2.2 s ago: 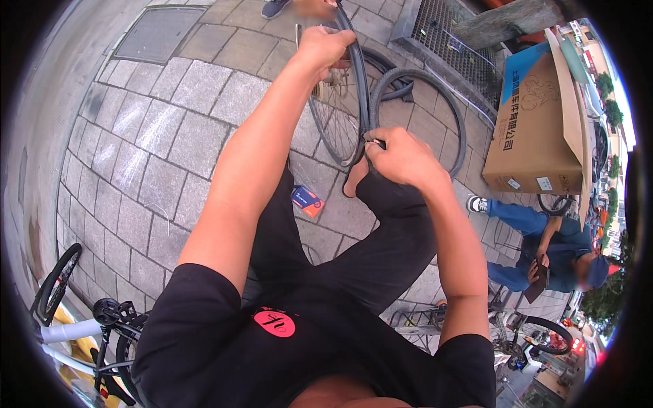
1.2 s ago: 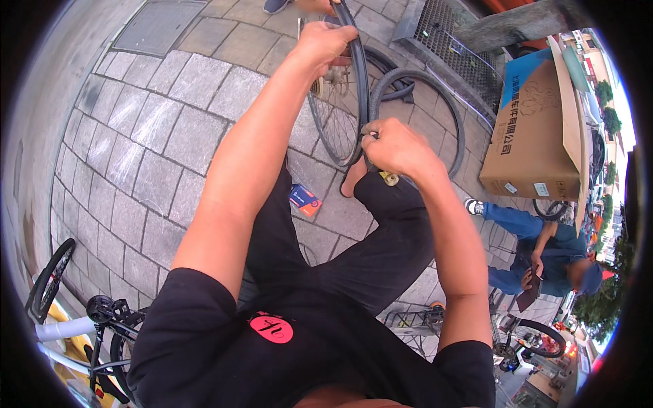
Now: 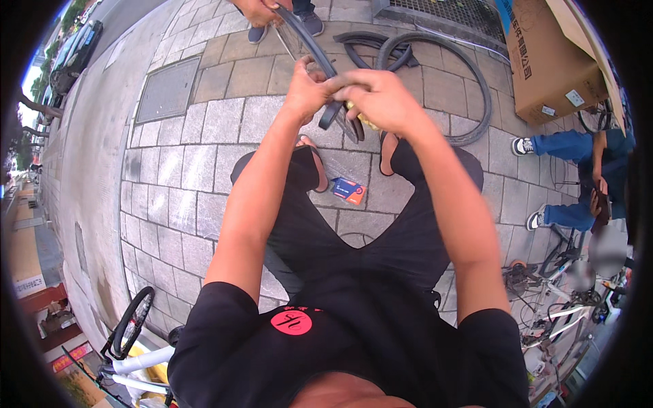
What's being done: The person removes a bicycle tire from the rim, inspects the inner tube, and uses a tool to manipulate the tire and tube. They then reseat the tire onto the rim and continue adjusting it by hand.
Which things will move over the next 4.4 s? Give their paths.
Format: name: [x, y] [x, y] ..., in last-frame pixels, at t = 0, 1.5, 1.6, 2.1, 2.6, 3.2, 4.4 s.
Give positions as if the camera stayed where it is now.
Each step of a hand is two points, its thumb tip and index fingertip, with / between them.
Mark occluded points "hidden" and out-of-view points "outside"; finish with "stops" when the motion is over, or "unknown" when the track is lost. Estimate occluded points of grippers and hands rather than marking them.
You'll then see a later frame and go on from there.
spoked bicycle wheel: [324, 76] [319, 74] [318, 73] [315, 69] [319, 74] [319, 74] [305, 64]
black rubber strip: [329, 102] [327, 105] [328, 105] [340, 95] [351, 104] [338, 88] [310, 72]
small yellow-handled tool: [359, 114] [386, 167] [385, 164] [383, 152] [381, 142] stops
left hand: [339, 83]/[313, 59] [329, 81]/[303, 57] [329, 80]/[304, 56] [330, 75]/[308, 52] [331, 69]/[308, 49] [326, 65]/[303, 45] [331, 97]/[327, 96]
right hand: [348, 91]/[349, 84] [392, 170]/[399, 168] [371, 174]/[383, 151] [352, 118]/[360, 90] [388, 163]/[383, 140] [368, 156]/[363, 133] [354, 144]/[347, 128]

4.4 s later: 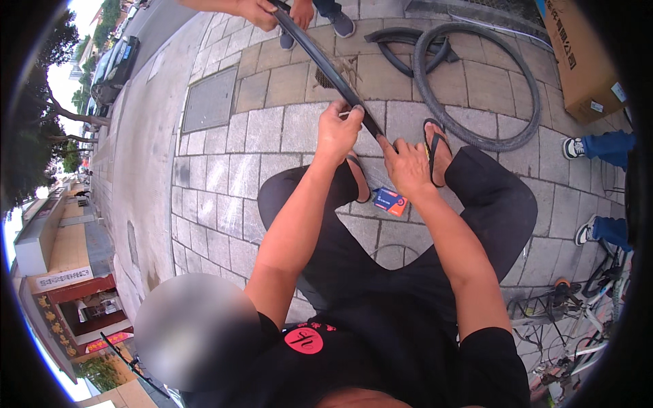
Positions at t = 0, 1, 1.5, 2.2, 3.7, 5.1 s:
spoked bicycle wheel: [330, 74] [333, 66] [326, 48] [395, 37] outside outside
black rubber strip: [337, 82] [342, 90] [359, 66] outside outside outside
left hand: [360, 109]/[358, 106] [323, 72]/[331, 71] [329, 35]/[334, 35] outside unknown
right hand: [391, 155]/[382, 139] [410, 166]/[402, 140] [415, 153]/[423, 138] outside [505, 135]/[484, 65] [442, 76]/[435, 51]

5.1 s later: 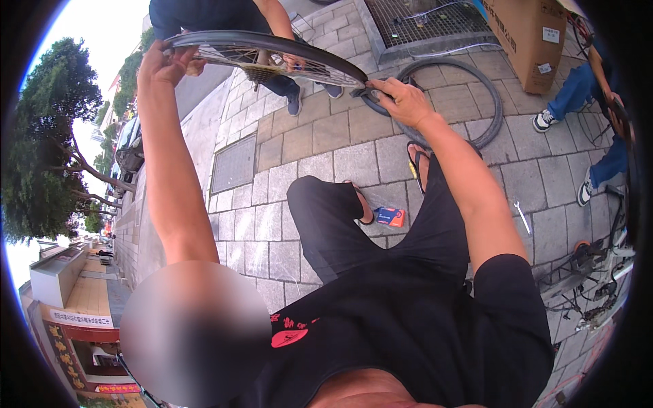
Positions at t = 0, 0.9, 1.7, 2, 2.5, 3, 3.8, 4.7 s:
spoked bicycle wheel: [267, 61] [240, 83] [326, 136] [306, 126] [318, 123] [311, 126] [318, 139] [318, 138]
black rubber strip: [270, 43] [235, 77] [332, 165] [311, 118] [322, 125] [307, 179] [307, 138] [306, 134]
left hand: [167, 42]/[175, 42] [157, 141]/[164, 133] [340, 181]/[345, 181] [306, 174]/[307, 161] [327, 177]/[322, 164] [326, 193]/[326, 184] [318, 190]/[317, 181] [315, 193]/[316, 184]
right hand: [379, 96]/[370, 82] [320, 44]/[316, 37] [294, 142]/[297, 136] [320, 165]/[320, 158] [320, 178]/[320, 176] [297, 168]/[290, 167] [299, 75]/[283, 76] [302, 58]/[288, 58]

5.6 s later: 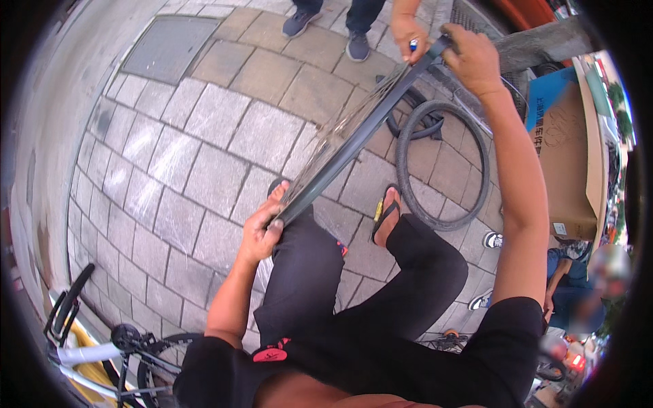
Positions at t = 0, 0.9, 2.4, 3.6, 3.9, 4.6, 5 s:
spoked bicycle wheel: [342, 141] [334, 143] [338, 141] [291, 164] [333, 166] [355, 172] [357, 152]
black rubber strip: [357, 141] [344, 127] [333, 127] [288, 119] [332, 149] [376, 148] [388, 118]
left hand: [278, 225]/[285, 214] [267, 225]/[271, 220] [251, 224]/[258, 224] [214, 154]/[220, 150] [288, 177]/[285, 175] [371, 167]/[370, 161] [367, 152]/[369, 144]
right hand: [443, 46]/[446, 29] [427, 51]/[432, 44] [410, 74]/[407, 68] [363, 115]/[363, 102] [403, 123]/[400, 109] [404, 134]/[402, 121] [418, 134]/[424, 105]

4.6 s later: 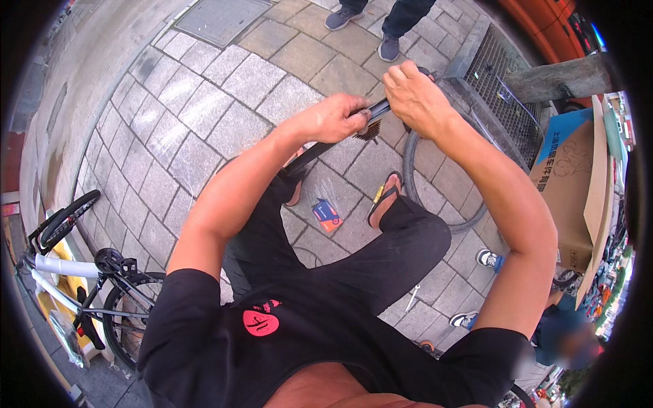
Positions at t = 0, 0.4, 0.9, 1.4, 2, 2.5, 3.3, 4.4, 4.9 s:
spoked bicycle wheel: [357, 124] [361, 109] [352, 101] [360, 107] [355, 109] [353, 120] [338, 131] [344, 120] [342, 128]
black rubber strip: [377, 108] [389, 85] [383, 79] [380, 83] [383, 91] [376, 93] [348, 99] [377, 94] [372, 95]
left hand: [369, 119]/[371, 118] [369, 108]/[373, 107] [369, 105]/[375, 103] [374, 103]/[378, 97] [378, 108]/[378, 99] [365, 110]/[370, 102] [354, 102]/[353, 96] [368, 116]/[363, 105] [368, 105]/[359, 108]
right hand: [402, 101]/[403, 93] [411, 98]/[420, 79] [394, 86]/[400, 90] [400, 87]/[403, 81] [396, 69]/[401, 58] [390, 69]/[391, 59] [361, 98]/[365, 78] [389, 74]/[398, 55] [378, 86]/[378, 66]

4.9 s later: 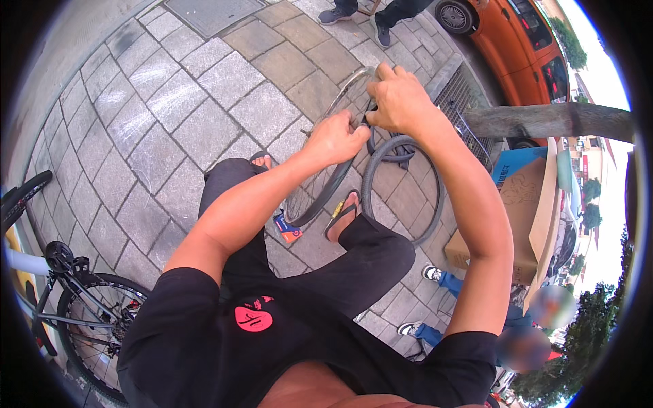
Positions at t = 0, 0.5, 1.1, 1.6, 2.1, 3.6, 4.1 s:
spoked bicycle wheel: [332, 148] [335, 168] [334, 174] [321, 185] [321, 175] [336, 200] [333, 190]
black rubber strip: [365, 122] [361, 151] [361, 173] [354, 192] [344, 190] [342, 210] [332, 206]
left hand: [360, 131]/[347, 131] [338, 199]/[334, 183] [332, 219]/[329, 204] [336, 216]/[332, 211] [338, 206]/[332, 204] [332, 209]/[318, 202] [330, 196]/[317, 194]
right hand: [374, 116]/[377, 98] [354, 199]/[358, 182] [351, 226]/[354, 213] [353, 229]/[358, 214] [356, 246]/[362, 221] [335, 222]/[341, 209] [325, 221]/[331, 206]

